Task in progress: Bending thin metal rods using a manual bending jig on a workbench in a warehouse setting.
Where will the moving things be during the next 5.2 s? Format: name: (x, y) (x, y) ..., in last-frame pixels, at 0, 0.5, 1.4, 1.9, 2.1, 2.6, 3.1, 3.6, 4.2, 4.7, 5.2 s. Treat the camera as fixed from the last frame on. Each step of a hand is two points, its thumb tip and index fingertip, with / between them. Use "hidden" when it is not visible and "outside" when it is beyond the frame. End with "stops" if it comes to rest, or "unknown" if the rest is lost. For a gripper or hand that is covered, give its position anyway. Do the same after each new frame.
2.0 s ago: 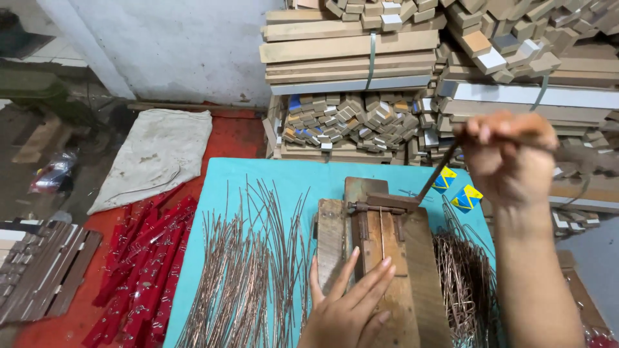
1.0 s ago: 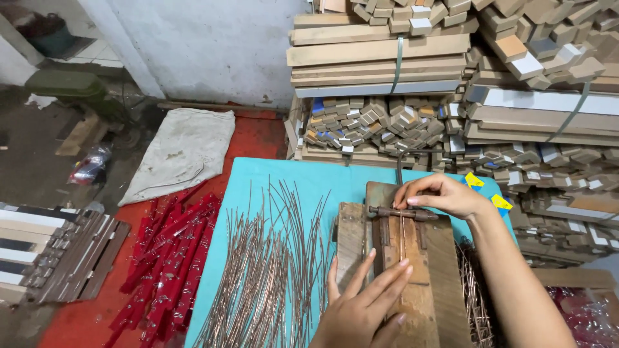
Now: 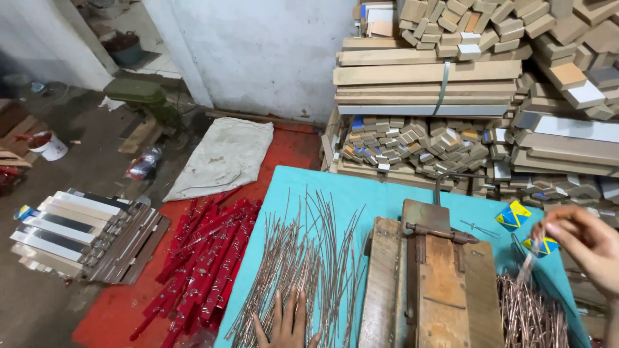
thin copper-colored rods: hidden hidden hidden (321, 263) (345, 250) (448, 264) (474, 277) (511, 265) (509, 170) (464, 181) (458, 192)
left hand: (327, 335)/(304, 290) (312, 313)/(306, 299) (313, 303)/(310, 305) (319, 285)/(317, 263) (345, 276)/(348, 265) (439, 293)/(437, 285) (461, 304)/(462, 293) (473, 290)/(478, 274) (424, 270)/(429, 247) (390, 273)/(397, 254) (391, 276)/(400, 259)
right hand: (548, 231)/(539, 223) (516, 299)/(518, 293) (512, 317)/(516, 302) (510, 318)/(509, 297) (506, 309)/(500, 297) (513, 325)/(501, 305) (498, 322)/(488, 293) (485, 277)/(499, 281) (515, 159)/(512, 166) (475, 159)/(475, 162) (468, 168)/(466, 174)

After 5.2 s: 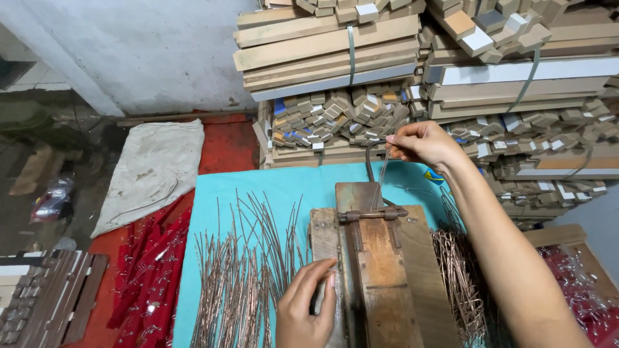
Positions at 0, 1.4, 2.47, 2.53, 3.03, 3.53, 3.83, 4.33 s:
bent metal jig lever: (368, 157) (368, 157) (382, 92) (384, 73) (434, 101) (440, 251) (451, 261) (431, 97)
thin copper-colored rods: (385, 164) (371, 202) (366, 201) (369, 204) (372, 234) (375, 249) (372, 245) (375, 239)
left hand: (330, 282)/(335, 260) (379, 303)/(383, 264) (381, 304)/(390, 268) (386, 306)/(392, 270) outside/(376, 264) (411, 334)/(372, 265) (415, 343)/(379, 267) (407, 322)/(378, 262)
right hand: (388, 139)/(388, 144) (364, 189)/(366, 196) (384, 91)/(377, 94) (386, 86)/(383, 77) (453, 124)/(476, 75) (487, 300)/(481, 315) (470, 332)/outside (430, 64)/(455, 101)

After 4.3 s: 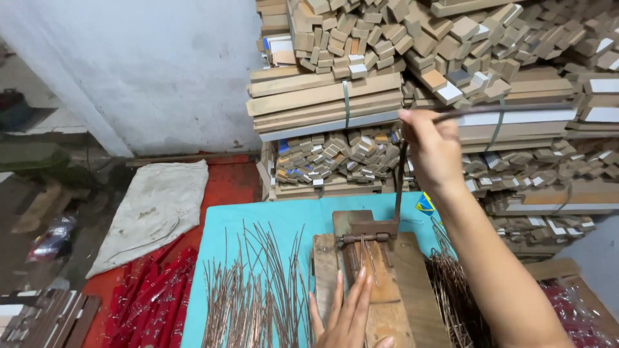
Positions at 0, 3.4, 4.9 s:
bent metal jig lever: (404, 137) (358, 193) (358, 193)
left hand: (401, 340)/(370, 278) outside/(265, 329) (273, 337)/outside
right hand: (401, 114)/(422, 140) (440, 298)/(452, 269) (441, 308)/(443, 275)

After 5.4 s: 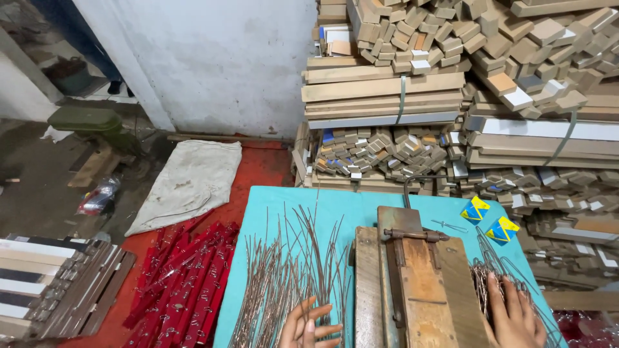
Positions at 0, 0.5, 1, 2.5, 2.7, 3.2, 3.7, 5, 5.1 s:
bent metal jig lever: (406, 187) (406, 187) (406, 187) (406, 187) (406, 187) (408, 184) (418, 151) (517, 247) (506, 204)
thin copper-colored rods: (315, 280) (355, 261) (396, 242) (417, 251) (416, 257) (418, 259) (415, 247) (426, 272) (424, 269)
left hand: (312, 320)/(313, 300) (351, 294)/(355, 275) (369, 294)/(377, 277) (369, 334)/(367, 303) outside/(412, 309) outside/(439, 317) outside/(439, 315) (437, 338)/(442, 316) (437, 337)/(440, 315)
right hand: (474, 307)/(491, 274) (476, 271)/(460, 248) (425, 186)/(418, 197) (410, 184)/(413, 196) (407, 193)/(411, 205) (431, 171)/(426, 196) (427, 131)/(413, 141) (554, 326)/outside (572, 277)/(571, 296)

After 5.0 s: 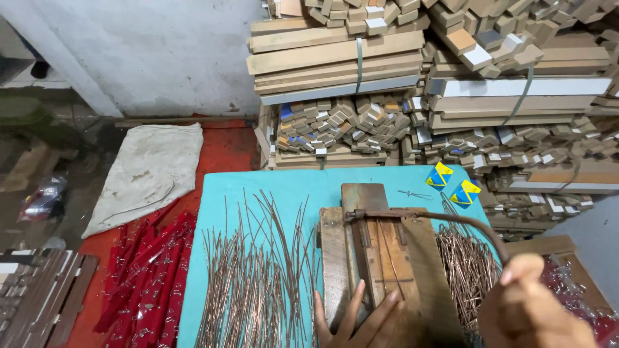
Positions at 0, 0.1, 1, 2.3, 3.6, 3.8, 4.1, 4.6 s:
bent metal jig lever: (479, 226) (466, 185) (368, 165) (373, 164) stops
thin copper-colored rods: (389, 255) (386, 252) (383, 250) (482, 188) hidden hidden hidden hidden
thin copper-colored rods: hidden hidden hidden (268, 222) (225, 186) (298, 184) (326, 181) (357, 166)
left hand: (402, 322)/(406, 300) (402, 322)/(404, 300) (395, 342)/(391, 298) (281, 238)/(277, 250) (250, 208)/(252, 205) (322, 209)/(317, 204) (339, 208)/(335, 203) (354, 207)/(358, 197)
right hand: (515, 300)/(561, 330) (535, 260)/(533, 276) (365, 161)/(365, 148) (496, 163)/(485, 162) (467, 221)/(448, 200) (459, 227)/(438, 192) (398, 231)/(378, 182) (360, 214)/(354, 182)

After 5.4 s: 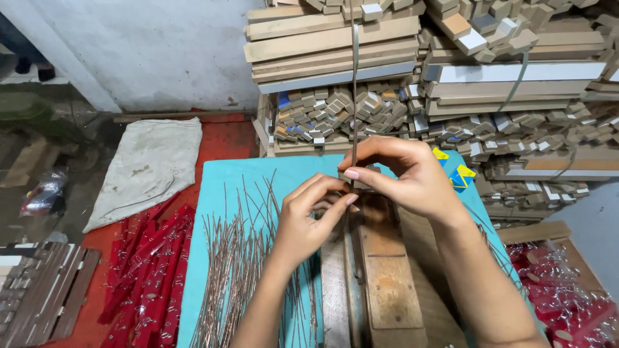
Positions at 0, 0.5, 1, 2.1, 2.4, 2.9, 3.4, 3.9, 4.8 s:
thin copper-colored rods: (355, 126) (366, 117) (349, 126) (380, 96) (399, 84) (381, 104) (371, 119) (366, 164) (366, 169)
left hand: (350, 194)/(351, 189) (348, 211)/(349, 203) (348, 218)/(357, 209) (369, 165)/(364, 148) (357, 172)/(362, 153) (329, 206)/(338, 191) (329, 218)/(339, 205) (366, 251)/(372, 228) (376, 260)/(380, 229)
right hand: (351, 172)/(348, 167) (350, 183)/(350, 179) (348, 183)/(347, 181) (371, 117)/(370, 112) (397, 86)/(396, 84) (376, 110)/(375, 111) (369, 122)/(369, 124) (362, 155)/(361, 158) (364, 132)/(355, 142)

